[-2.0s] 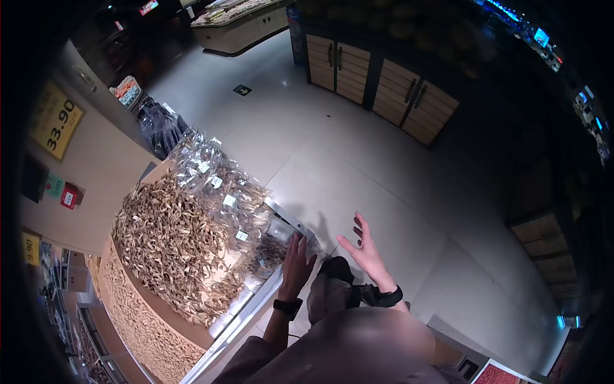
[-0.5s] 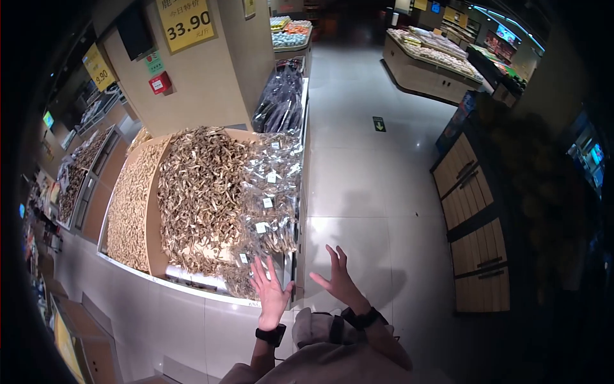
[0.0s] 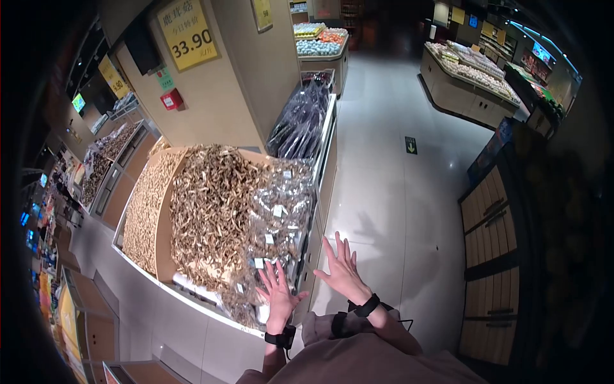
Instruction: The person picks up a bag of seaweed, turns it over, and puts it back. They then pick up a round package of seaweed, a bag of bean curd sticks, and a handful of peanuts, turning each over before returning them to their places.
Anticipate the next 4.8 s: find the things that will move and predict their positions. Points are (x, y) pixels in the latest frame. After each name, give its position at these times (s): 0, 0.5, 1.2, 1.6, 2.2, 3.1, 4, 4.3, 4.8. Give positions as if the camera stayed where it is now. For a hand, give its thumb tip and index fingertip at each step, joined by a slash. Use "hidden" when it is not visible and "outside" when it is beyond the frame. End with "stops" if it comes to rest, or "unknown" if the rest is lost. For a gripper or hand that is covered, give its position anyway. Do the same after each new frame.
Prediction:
left hand: (308, 296)/(276, 262) (337, 226)/(305, 199) (338, 166)/(317, 148) (320, 148)/(302, 132) (318, 135)/(298, 120) (345, 104)/(332, 91) (327, 89)/(322, 89) stops
right hand: (317, 273)/(328, 238) (344, 211)/(352, 179) (343, 152)/(351, 130) (330, 141)/(336, 123) (334, 121)/(333, 106) (354, 91)/(356, 82) (331, 84)/(326, 80) (331, 84)/(328, 84) (335, 82)/(331, 82)

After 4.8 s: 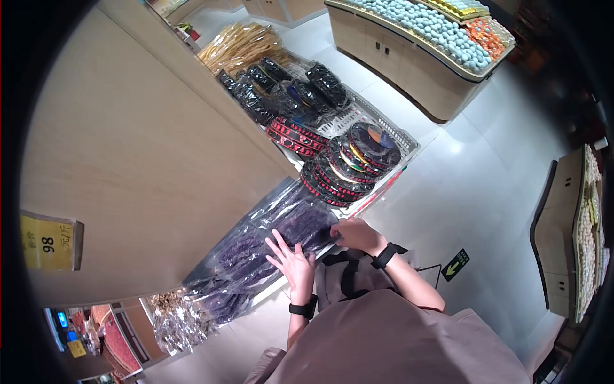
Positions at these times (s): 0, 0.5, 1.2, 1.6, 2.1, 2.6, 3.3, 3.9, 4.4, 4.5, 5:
clear bag of purple seaweed: (310, 224) (306, 229) (301, 230) (272, 222) (285, 188) (283, 187) (284, 188) (285, 189) (287, 194) (285, 194) (279, 200)
left hand: (313, 256)/(301, 249) (308, 253)/(300, 243) (299, 246)/(290, 236) (252, 267)/(243, 259) (271, 264)/(234, 250) (275, 260)/(259, 256) (281, 260)/(263, 256) (283, 258)/(266, 257) (294, 257)/(286, 261) (291, 259)/(283, 262) (285, 266)/(278, 273)
right hand: (341, 244)/(336, 235) (340, 246)/(334, 240) (335, 242)/(328, 231) (326, 233)/(312, 200) (342, 180)/(330, 162) (351, 166)/(330, 159) (351, 170)/(340, 148) (351, 171)/(342, 150) (347, 173)/(338, 153) (348, 175)/(336, 155) (351, 178)/(337, 165)

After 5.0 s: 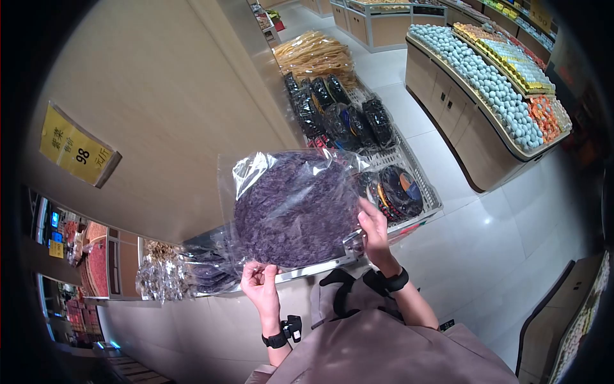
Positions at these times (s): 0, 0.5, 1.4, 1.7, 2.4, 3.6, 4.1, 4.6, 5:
clear bag of purple seaweed: (295, 208) (288, 217) (304, 223) (297, 214) (295, 206) (297, 207) (297, 209) (287, 210) (288, 209)
left hand: (273, 264)/(264, 266) (282, 261)/(275, 270) (290, 273)/(270, 285) (286, 265)/(278, 275) (284, 262)/(280, 267) (285, 263)/(281, 269) (287, 265)/(282, 270) (273, 265)/(269, 274) (270, 263)/(269, 271)
right hand: (358, 213)/(352, 197) (348, 214)/(347, 199) (360, 208)/(362, 194) (353, 211)/(359, 184) (356, 206)/(357, 187) (355, 209)/(350, 189) (363, 206)/(350, 188) (376, 203)/(357, 185) (378, 204)/(358, 184)

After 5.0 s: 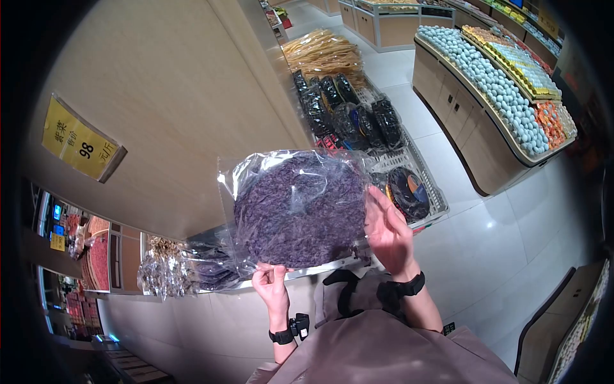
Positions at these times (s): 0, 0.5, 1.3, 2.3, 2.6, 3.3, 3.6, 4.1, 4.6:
clear bag of purple seaweed: (299, 209) (309, 212) (336, 201) (308, 247) (302, 243) (301, 243) (309, 240) (319, 242) (319, 242)
left hand: (279, 264)/(277, 272) (287, 265)/(284, 271) (326, 257)/(311, 235) (312, 271)/(315, 257) (310, 268)/(315, 257) (308, 259)/(307, 243) (313, 255)/(308, 230) (342, 253)/(343, 225) (444, 250)/(451, 219)
right hand: (390, 207)/(371, 186) (366, 216)/(368, 186) (364, 211)/(368, 196) (321, 247)/(315, 227) (311, 240)/(299, 226) (308, 232)/(297, 212) (308, 223)/(312, 193) (383, 266)/(382, 264) (453, 277)/(457, 265)

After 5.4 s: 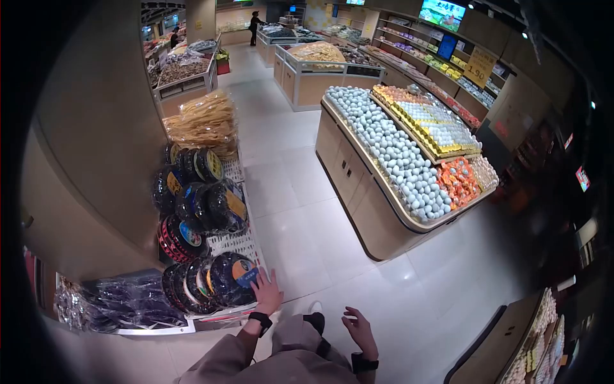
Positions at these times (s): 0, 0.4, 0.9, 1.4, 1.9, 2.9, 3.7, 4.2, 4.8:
round seaweed package with blue and yellow label: (169, 187) (169, 187) (169, 187) (169, 187) (169, 187) (169, 187) (172, 183) (167, 184) (185, 145)
left hand: (282, 292)/(273, 269) (270, 273)/(260, 252) (267, 270)/(257, 249) (254, 130)/(234, 115) (235, 131)/(209, 139) (174, 178)/(157, 167) (173, 175)/(159, 167) (169, 175)/(153, 169) (189, 133)/(167, 129)
right hand: (344, 318)/(348, 307) (347, 255)/(347, 247) (296, 244)/(289, 241) (276, 168)/(270, 166) (281, 153)/(276, 152) (229, 140)/(227, 143) (233, 133)/(231, 136) (230, 138)/(228, 140) (225, 126)/(214, 118)

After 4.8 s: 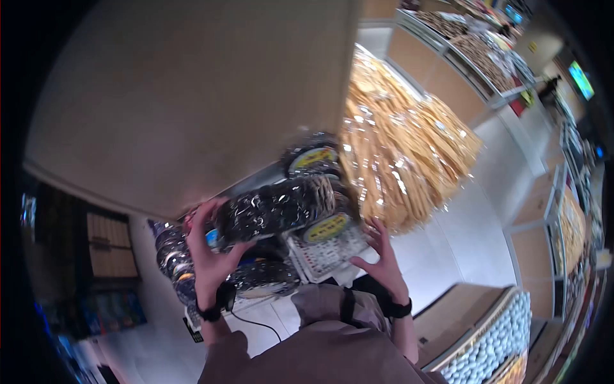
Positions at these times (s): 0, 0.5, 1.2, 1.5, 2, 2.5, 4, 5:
round seaweed package with blue and yellow label: (274, 208) (401, 227) (481, 233) (478, 234) (491, 224) (508, 199) (506, 155) (508, 121)
left hand: (249, 240)/(216, 199) (398, 258)/(364, 203) (484, 256)/(477, 227) (479, 254)/(469, 226) (499, 233)/(485, 210) (511, 188)/(503, 178) (511, 150)/(500, 141) (522, 121)/(508, 119)
right hand: (351, 260)/(372, 220) (432, 245)/(437, 224) (520, 257)/(512, 243) (518, 252)/(513, 241) (531, 245)/(522, 234) (544, 212)/(538, 207) (532, 153)/(530, 148) (532, 133)/(525, 122)

